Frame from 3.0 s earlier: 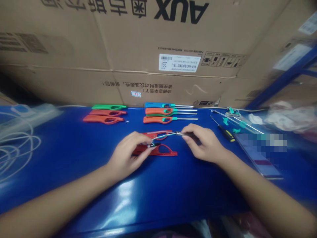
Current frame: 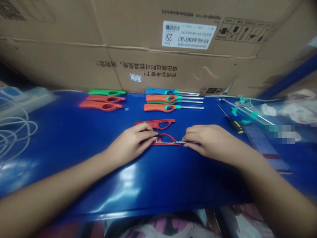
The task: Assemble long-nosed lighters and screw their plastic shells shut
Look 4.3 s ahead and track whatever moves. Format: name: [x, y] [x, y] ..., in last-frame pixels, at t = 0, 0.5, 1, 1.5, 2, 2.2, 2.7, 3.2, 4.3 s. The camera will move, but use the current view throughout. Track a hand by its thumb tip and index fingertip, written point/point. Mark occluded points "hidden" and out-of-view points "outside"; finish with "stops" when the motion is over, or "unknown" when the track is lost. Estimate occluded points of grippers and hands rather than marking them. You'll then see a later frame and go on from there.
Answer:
metal lighter nozzle tube with wires: [181, 142] [179, 142] [191, 140] [189, 142] [189, 143] [189, 143] [189, 144] [190, 144] [193, 141]
right hand: [187, 144]/[186, 145] [178, 141]/[180, 144] [170, 146]/[169, 143] [170, 146]/[170, 144] [170, 146]/[169, 144] [168, 147]/[169, 145] [170, 150]/[169, 150] [170, 152]/[169, 151] [174, 135]/[171, 138]

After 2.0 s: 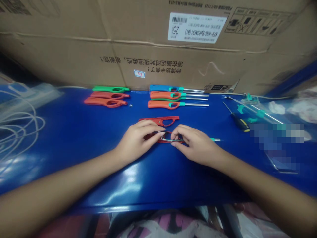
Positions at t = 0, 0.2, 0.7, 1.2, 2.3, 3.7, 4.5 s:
left hand: [163, 135]/[166, 131] [163, 135]/[167, 133] [159, 135]/[165, 133] [160, 138]/[163, 137] [159, 141]/[167, 137] [163, 147]/[165, 146] [162, 148]/[167, 147]
right hand: [174, 143]/[173, 141] [172, 144]/[174, 142] [175, 147]/[174, 147] [175, 149]/[174, 148] [179, 132]/[176, 136] [184, 140]/[190, 142] [180, 143]/[173, 141]

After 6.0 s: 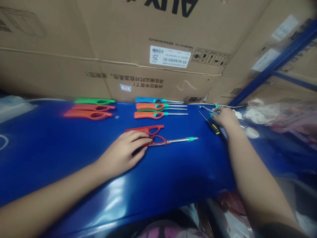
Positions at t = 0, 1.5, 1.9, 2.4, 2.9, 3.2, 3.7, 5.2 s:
metal lighter nozzle tube with wires: [179, 140] [172, 143] [175, 143] [180, 143] [178, 142] [178, 142] [179, 142] [181, 142]
red plastic lighter shell half: [152, 141] [149, 146] [149, 147] [148, 149] [146, 151] [146, 152] [148, 152] [152, 148]
teal plastic trigger: hidden [160, 143] [159, 145] [158, 145] stops
left hand: [145, 148]/[153, 143] [149, 151]/[153, 146] [150, 152]/[154, 146] [150, 154]/[155, 146] [150, 154]/[154, 147] [150, 154]/[154, 148] [149, 155]/[158, 145] [148, 153]/[159, 146]
right hand: [213, 115]/[214, 114] [168, 142]/[168, 145] [168, 144]/[167, 148] [164, 146]/[165, 149] [165, 148]/[165, 151] [164, 149]/[164, 153] [167, 149]/[166, 153] [216, 113]/[215, 108]

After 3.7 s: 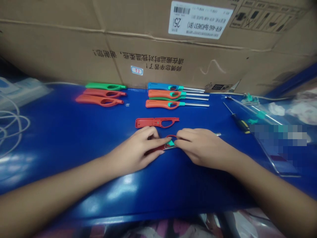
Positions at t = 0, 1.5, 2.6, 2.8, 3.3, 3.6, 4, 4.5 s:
clear lighter gas tank: hidden hidden [159, 138] [153, 131] [152, 139] [154, 143] stops
left hand: [161, 150]/[172, 140] [160, 149]/[172, 142] [162, 144]/[164, 140] [153, 137]/[155, 134] [148, 140]/[160, 140] [150, 143]/[160, 143] stops
right hand: [182, 146]/[179, 149] [247, 105]/[246, 99] [165, 149]/[167, 130] [171, 148]/[169, 141] [171, 146]/[172, 148] [171, 147]/[171, 149] [172, 147]/[172, 149] [172, 143]/[170, 144]

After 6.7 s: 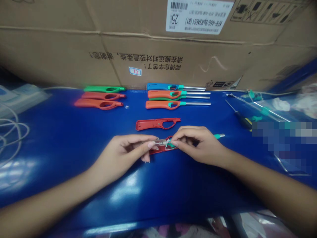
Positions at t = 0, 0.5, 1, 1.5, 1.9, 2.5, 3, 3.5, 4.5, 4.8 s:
clear lighter gas tank: [158, 143] [158, 143] [158, 143] [158, 143] [158, 144] [158, 146] [158, 143] [157, 143] [157, 142] [151, 144]
right hand: [174, 143]/[172, 145] [172, 144]/[171, 146] [172, 143]/[170, 146] [171, 143]/[169, 146] [171, 144]/[168, 146] [171, 145]/[169, 147] [171, 143]/[169, 146] [170, 143]/[168, 144] [172, 142]/[167, 141] [174, 149]/[165, 139]

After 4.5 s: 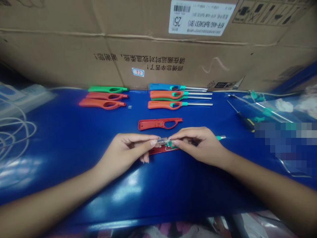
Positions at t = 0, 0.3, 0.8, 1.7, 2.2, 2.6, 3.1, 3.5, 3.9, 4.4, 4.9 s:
metal lighter nozzle tube with wires: [202, 141] [202, 142] [201, 142] [201, 142] [201, 142] [201, 142] [204, 146] [205, 148] [203, 146] stops
clear lighter gas tank: [159, 141] [154, 143] [153, 151] [155, 149] [154, 149] [154, 150] stops
left hand: [156, 143]/[159, 140] [155, 143]/[156, 141] [154, 146]/[154, 149] [153, 152]/[160, 150] [152, 152]/[159, 149] [152, 151]/[159, 149] [155, 151]/[158, 150] [155, 152]/[160, 150] [155, 152]/[158, 152] [156, 152]/[158, 151] [155, 154]/[160, 152]
right hand: [174, 142]/[169, 140] [176, 149]/[167, 139] [175, 152]/[165, 143] [177, 147]/[165, 142] [176, 155]/[161, 145] [175, 162]/[160, 150] [173, 154]/[162, 145] [173, 157]/[160, 151] [173, 154]/[163, 149] [172, 153]/[164, 150] [171, 154]/[163, 148]

